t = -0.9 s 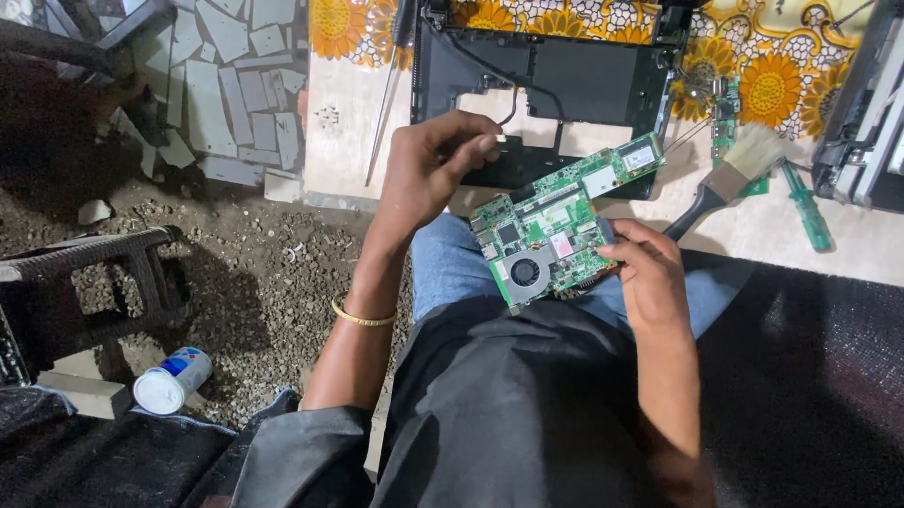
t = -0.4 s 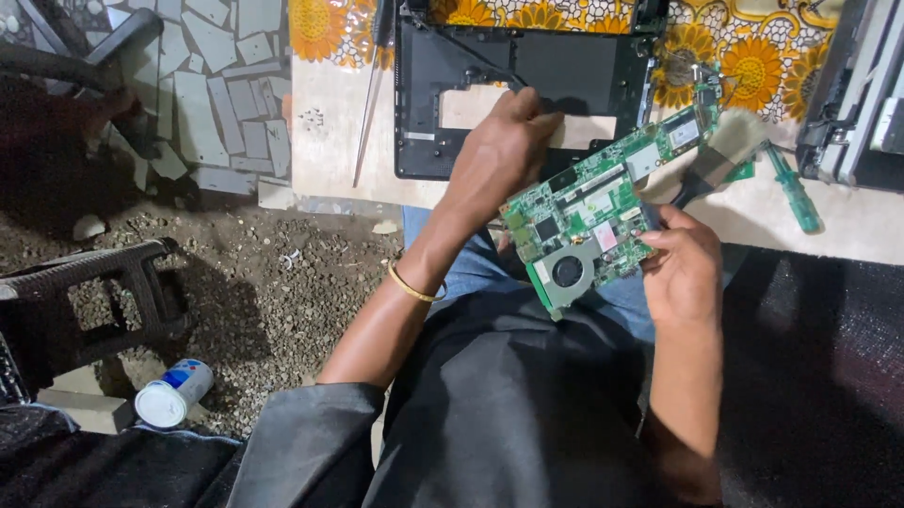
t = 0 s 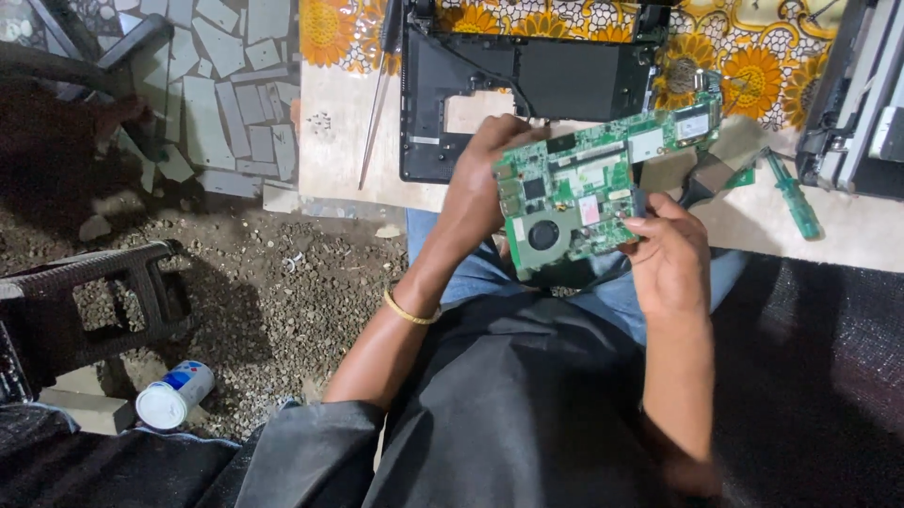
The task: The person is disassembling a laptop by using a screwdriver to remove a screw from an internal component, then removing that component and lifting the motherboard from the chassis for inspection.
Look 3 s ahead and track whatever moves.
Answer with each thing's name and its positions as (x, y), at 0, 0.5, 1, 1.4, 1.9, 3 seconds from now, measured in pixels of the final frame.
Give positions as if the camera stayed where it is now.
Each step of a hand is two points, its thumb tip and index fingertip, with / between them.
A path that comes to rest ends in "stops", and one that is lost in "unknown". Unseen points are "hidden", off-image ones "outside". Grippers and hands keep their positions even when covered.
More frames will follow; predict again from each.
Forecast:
green laptop motherboard with fan: (590, 186) (560, 146) (493, 97) (459, 108) (454, 111) (449, 67)
small narrow green circuit board: (710, 96) (710, 96) (710, 96) (710, 96) (697, 92) outside
left hand: (542, 158)/(555, 132) (467, 192)/(460, 152) (414, 137)/(405, 104) (389, 144)/(377, 112) (381, 146)/(360, 122) (383, 89)/(364, 71)
right hand: (633, 226)/(629, 203) (582, 195)/(584, 174) (618, 201)/(595, 185) (688, 197)/(665, 186) (671, 107)/(712, 76) outside

